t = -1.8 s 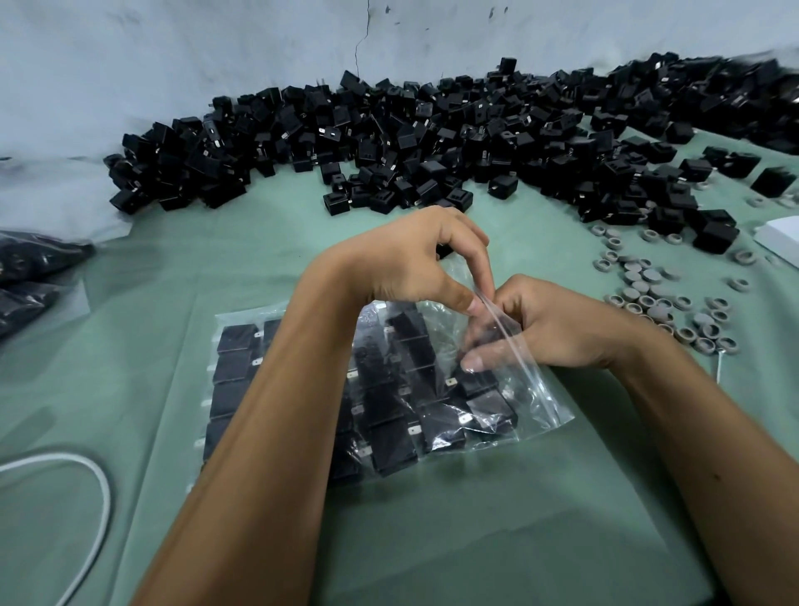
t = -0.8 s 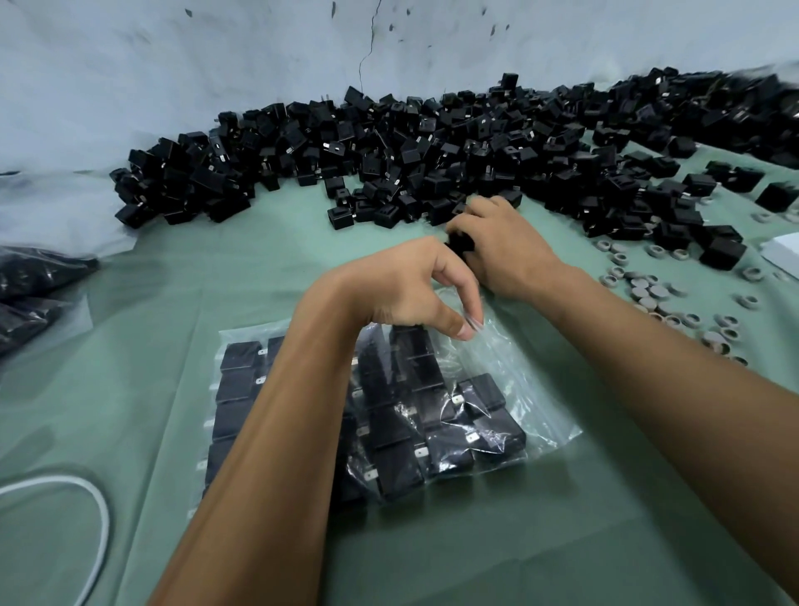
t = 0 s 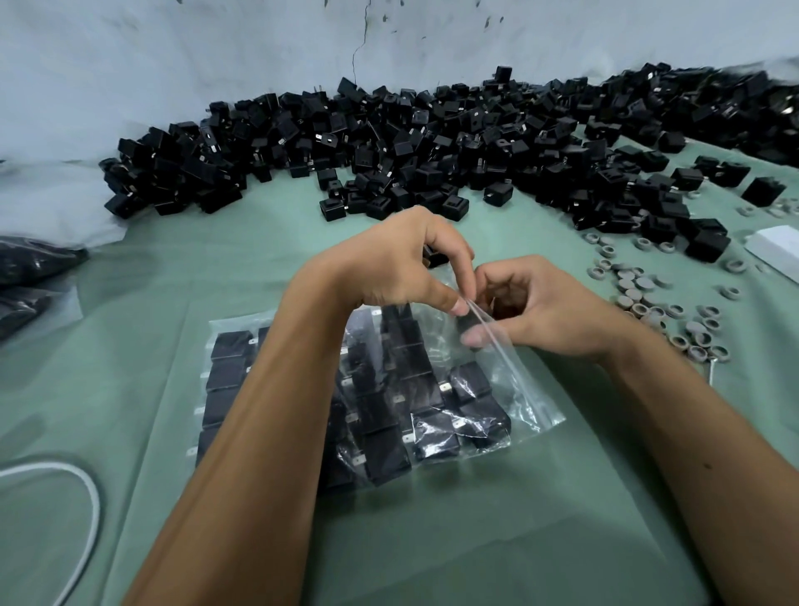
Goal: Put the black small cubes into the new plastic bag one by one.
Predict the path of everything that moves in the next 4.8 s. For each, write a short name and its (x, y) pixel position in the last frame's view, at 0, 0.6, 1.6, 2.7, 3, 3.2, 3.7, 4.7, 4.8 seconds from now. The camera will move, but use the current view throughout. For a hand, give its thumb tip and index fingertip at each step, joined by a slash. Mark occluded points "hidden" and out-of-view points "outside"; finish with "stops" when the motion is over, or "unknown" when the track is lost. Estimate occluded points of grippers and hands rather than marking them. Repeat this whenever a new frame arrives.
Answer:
small black cube: (474, 322) (461, 343) (454, 352) stops
small black cube: (434, 256) (434, 256) (434, 256) (518, 275) (502, 304) (479, 309) (446, 322) stops
left hand: (468, 314)/(474, 298) (458, 278)/(461, 266) (441, 277)/(442, 270) (447, 283)/(508, 278) (465, 297)/(484, 294) (468, 290)/(480, 283) (443, 261)/(453, 255) (380, 285)/(402, 279) (366, 276)/(397, 277)
right hand: (465, 340)/(465, 318) (466, 344)/(451, 330) (441, 341)/(447, 338) (512, 267)/(507, 265) (485, 293)/(482, 291) (477, 306)/(474, 305) (441, 312)/(441, 314) (448, 221)/(438, 222) (405, 223)/(395, 219)

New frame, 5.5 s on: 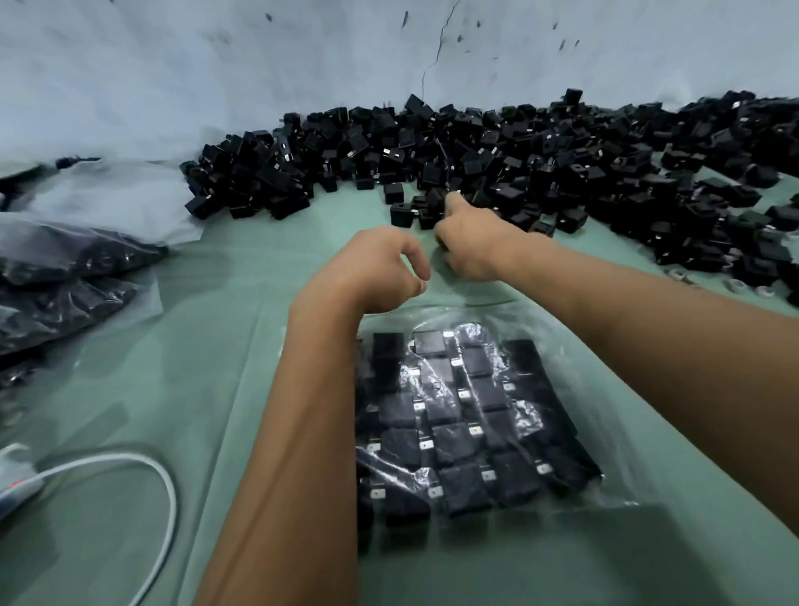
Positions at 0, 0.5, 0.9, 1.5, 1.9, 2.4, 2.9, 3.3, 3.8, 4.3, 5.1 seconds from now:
small black cube: hidden (496, 245) (622, 283) (586, 319) (564, 328) (522, 328) (515, 329) (513, 330) (512, 331) hidden hidden
small black cube: hidden hidden (519, 243) (519, 243) (519, 243) (519, 243) (519, 243) (519, 243) (519, 243) (558, 288) (659, 406)
left hand: (423, 283)/(431, 279) (459, 290)/(468, 287) (527, 302)/(571, 302) (551, 317)/(580, 328) (565, 313)/(589, 317) (478, 288)/(503, 287) (481, 305)/(498, 304) (476, 303)/(491, 298) (490, 328)/(486, 326) (576, 335)/(592, 333) (626, 370)/(639, 364)
right hand: (450, 251)/(454, 245) (481, 263)/(492, 251) (588, 273)/(606, 269) (585, 318)/(577, 312) (545, 315)/(553, 311) (522, 311)/(535, 332) (512, 322)/(528, 341) (515, 323)/(522, 322) (572, 291)/(564, 290) (526, 277)/(515, 262) (611, 409)/(615, 404)

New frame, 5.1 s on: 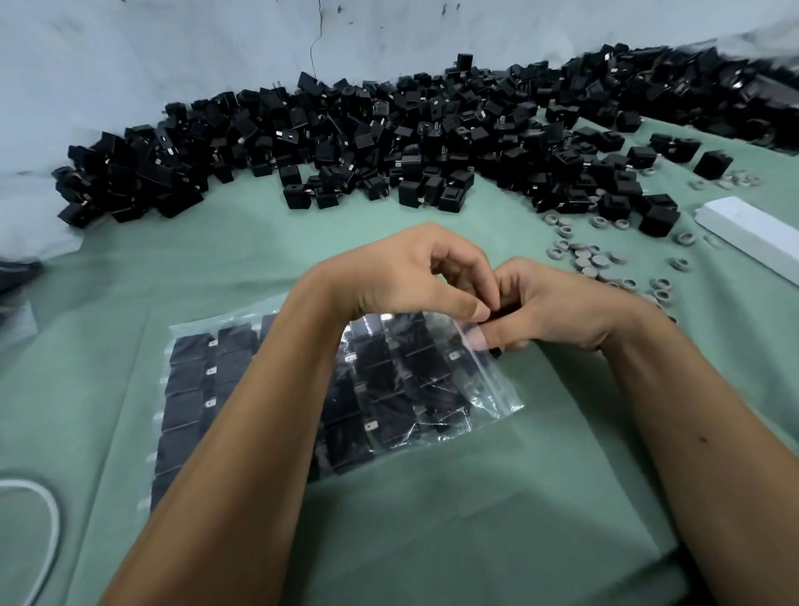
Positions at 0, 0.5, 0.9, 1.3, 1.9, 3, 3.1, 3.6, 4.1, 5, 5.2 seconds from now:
small black cube: (494, 335) (479, 367) (479, 387) stops
small black cube: (451, 199) (451, 199) (451, 199) (451, 199) (451, 199) (465, 349) (461, 353) (459, 358) stops
small black cube: (432, 192) (432, 192) (432, 192) (432, 192) (432, 192) (432, 192) (432, 192) (432, 192) (432, 192) (434, 201) (453, 223)
left hand: (475, 310)/(487, 302) (478, 320)/(484, 298) (484, 323)/(488, 304) (485, 326)/(488, 307) (485, 327)/(484, 310) (462, 309)/(469, 292) (460, 311)/(469, 292) (456, 312)/(468, 294) (457, 315)/(467, 298) (451, 314)/(465, 300) (449, 313)/(464, 300)
right hand: (468, 347)/(470, 342) (469, 369)/(470, 361) (473, 377)/(456, 363) (469, 381)/(469, 365) (473, 225)/(468, 210) (454, 341)/(454, 339) (452, 346)/(450, 344) (458, 352)/(446, 346) (468, 306)/(467, 324) (439, 215)/(434, 186) (447, 227)/(447, 217)

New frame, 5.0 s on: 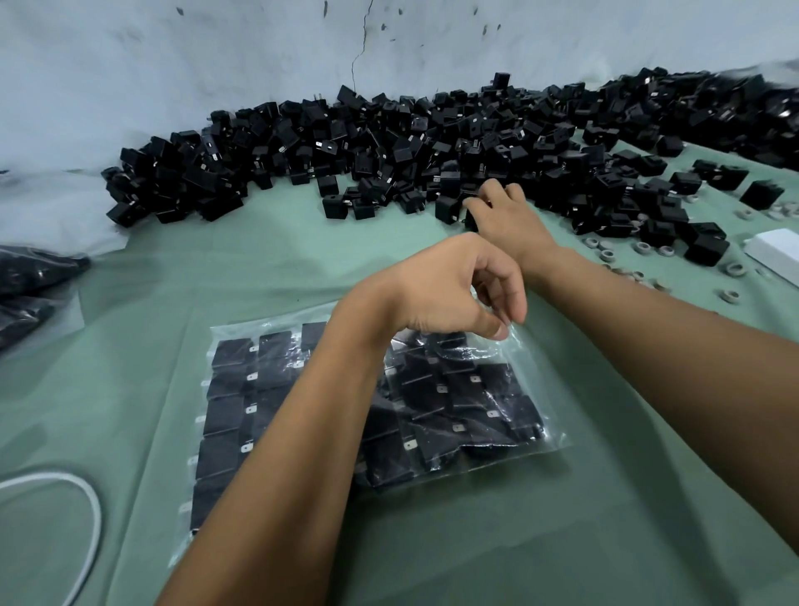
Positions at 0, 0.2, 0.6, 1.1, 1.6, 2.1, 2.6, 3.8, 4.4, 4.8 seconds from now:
small black cube: (474, 217) (494, 241) (527, 294) (525, 307) (522, 320) (496, 347) (486, 350) (484, 350) (484, 350) hidden
small black cube: (447, 210) (447, 210) (447, 210) (447, 210) (447, 210) (447, 210) (447, 210) (450, 208) (500, 297) (480, 322)
left hand: (497, 334)/(512, 321) (495, 333)/(512, 321) (497, 335)/(513, 318) (496, 330)/(512, 314) (498, 328)/(511, 313) (497, 329)/(510, 313) (496, 330)/(512, 315) (444, 294)/(508, 309) (465, 294)/(486, 297) (468, 289)/(484, 280)
right hand: (478, 231)/(473, 201) (487, 244)/(487, 234) (519, 280)/(507, 276) (505, 314)/(495, 290) (515, 336)/(512, 302) (495, 355)/(485, 332) (487, 348)/(485, 336) (452, 236)/(448, 220) (497, 309)/(494, 281) (488, 331)/(474, 306)

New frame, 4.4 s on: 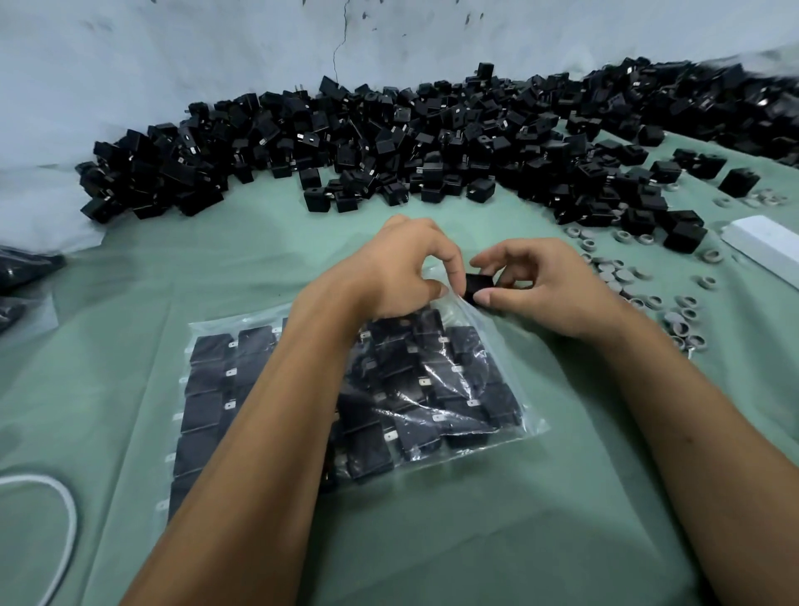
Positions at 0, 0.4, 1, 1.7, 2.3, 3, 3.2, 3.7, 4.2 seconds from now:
small black cube: (478, 287) (457, 312) (446, 314) (421, 298) (417, 301) hidden hidden hidden hidden
small black cube: (481, 190) (481, 190) (481, 190) (481, 190) (481, 190) (481, 190) (478, 208) (472, 255) (461, 284)
left hand: (445, 286)/(465, 288) (448, 280)/(463, 271) (406, 307)/(411, 286) (416, 301)/(417, 284) (425, 327)/(421, 290) (420, 274)/(452, 260) (422, 280)/(490, 278) (441, 272)/(456, 272) (438, 272)/(447, 265)
right hand: (477, 300)/(474, 272) (468, 321)/(454, 297) (456, 307)/(445, 305) (448, 309)/(440, 309) (454, 306)/(446, 304) (486, 222)/(475, 199) (482, 221)/(464, 176) (468, 276)/(468, 247) (469, 309)/(448, 272)

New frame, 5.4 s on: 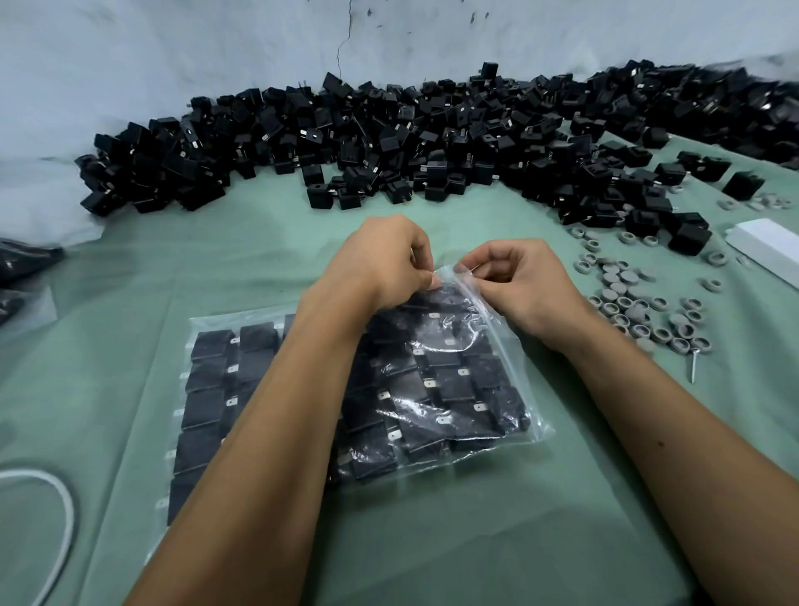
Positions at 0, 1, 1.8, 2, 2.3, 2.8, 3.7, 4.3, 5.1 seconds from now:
small black cube: hidden hidden (497, 260) (507, 273) (510, 291) (485, 318) hidden hidden hidden
small black cube: hidden hidden (454, 191) (454, 191) (454, 191) (454, 191) (454, 191) (447, 197) (493, 251)
left hand: (436, 281)/(425, 277) (436, 278)/(425, 277) (457, 281)/(494, 300) (456, 288)/(477, 299) (457, 309)/(479, 300) (464, 300)/(471, 286) (469, 302)/(476, 283) (456, 311)/(460, 296) (459, 305)/(468, 292)
right hand: (458, 280)/(458, 275) (457, 202)/(415, 163) (482, 280)/(490, 253) (485, 292)/(498, 251) (514, 307)/(495, 275) (487, 331)/(460, 280) (488, 294)/(456, 279) (419, 218)/(431, 157) (486, 253)/(482, 230)

